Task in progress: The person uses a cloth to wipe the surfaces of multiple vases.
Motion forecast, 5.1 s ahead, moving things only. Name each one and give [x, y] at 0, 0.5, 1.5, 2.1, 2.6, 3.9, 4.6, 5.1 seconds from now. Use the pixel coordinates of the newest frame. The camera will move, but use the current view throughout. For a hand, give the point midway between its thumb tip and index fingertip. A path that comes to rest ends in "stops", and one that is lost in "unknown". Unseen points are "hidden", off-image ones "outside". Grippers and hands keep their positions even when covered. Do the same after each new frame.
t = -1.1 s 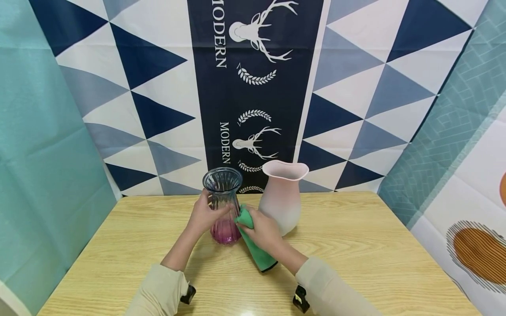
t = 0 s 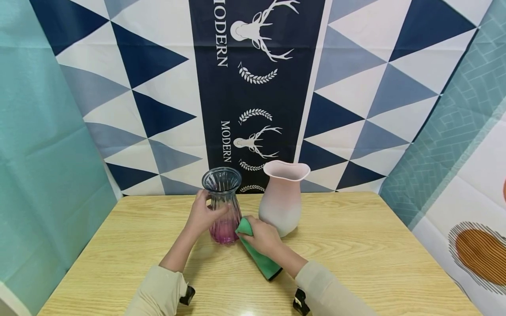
green cleaning cloth: [257, 252] [257, 252] [250, 219] [251, 210] [249, 212] [252, 237] [255, 247] [256, 252]
right hand: [249, 226] [248, 227] [248, 193] [254, 186] [251, 188] [248, 209] [250, 220] [249, 226]

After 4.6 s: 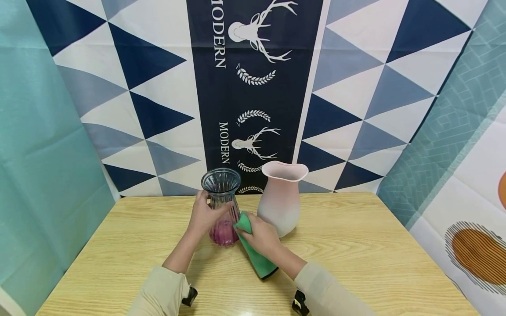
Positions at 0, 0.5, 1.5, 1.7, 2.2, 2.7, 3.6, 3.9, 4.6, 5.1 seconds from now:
green cleaning cloth: [254, 248] [254, 253] [248, 212] [248, 212] [247, 213] [246, 222] [250, 235] [251, 240] [254, 248] [255, 251]
right hand: [248, 221] [247, 227] [249, 189] [249, 189] [247, 189] [243, 196] [246, 208] [247, 213] [248, 223] [249, 223]

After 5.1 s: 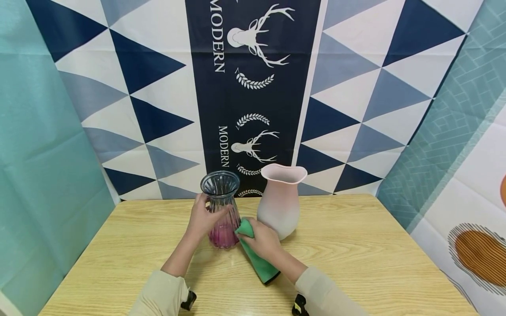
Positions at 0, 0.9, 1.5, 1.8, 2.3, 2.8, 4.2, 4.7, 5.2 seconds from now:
green cleaning cloth: [255, 255] [247, 217] [246, 221] [247, 227] [251, 236] [254, 246] [252, 242] [248, 222] [248, 215]
right hand: [249, 226] [250, 192] [246, 195] [245, 199] [247, 209] [249, 219] [248, 215] [249, 197] [250, 192]

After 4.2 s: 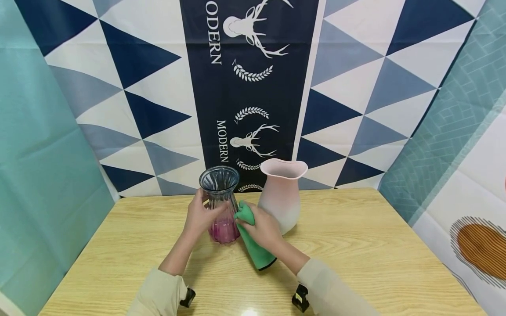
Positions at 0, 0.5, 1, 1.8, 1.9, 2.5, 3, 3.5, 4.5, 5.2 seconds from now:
green cleaning cloth: [252, 238] [248, 218] [247, 211] [246, 221] [247, 222] [251, 230] [252, 237] [255, 245] [252, 234] [247, 213]
right hand: [248, 211] [249, 192] [250, 187] [245, 195] [245, 196] [246, 204] [247, 211] [249, 218] [248, 207] [248, 189]

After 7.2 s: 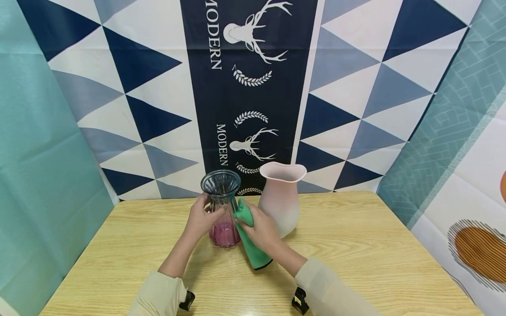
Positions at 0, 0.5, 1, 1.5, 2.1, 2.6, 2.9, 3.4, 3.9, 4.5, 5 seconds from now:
green cleaning cloth: [251, 238] [253, 244] [254, 251] [257, 255] [252, 235] [247, 223] [246, 220] [245, 222] [248, 228] [250, 237] [254, 247]
right hand: [247, 210] [248, 217] [249, 224] [249, 229] [249, 208] [249, 196] [249, 195] [246, 195] [246, 201] [248, 210] [249, 219]

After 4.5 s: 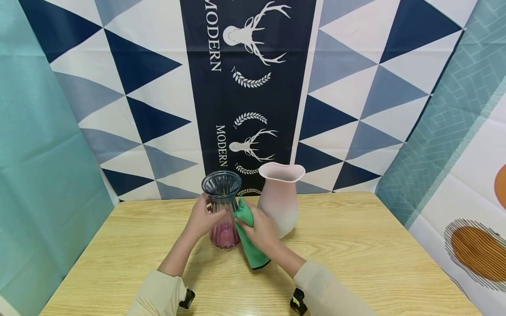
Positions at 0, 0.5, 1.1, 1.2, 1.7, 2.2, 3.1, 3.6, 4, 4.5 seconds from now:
green cleaning cloth: [250, 237] [253, 247] [257, 256] [257, 256] [255, 249] [251, 231] [245, 216] [245, 223] [247, 230] [250, 237]
right hand: [247, 210] [249, 219] [250, 230] [250, 230] [250, 221] [249, 204] [249, 194] [245, 199] [246, 204] [248, 212]

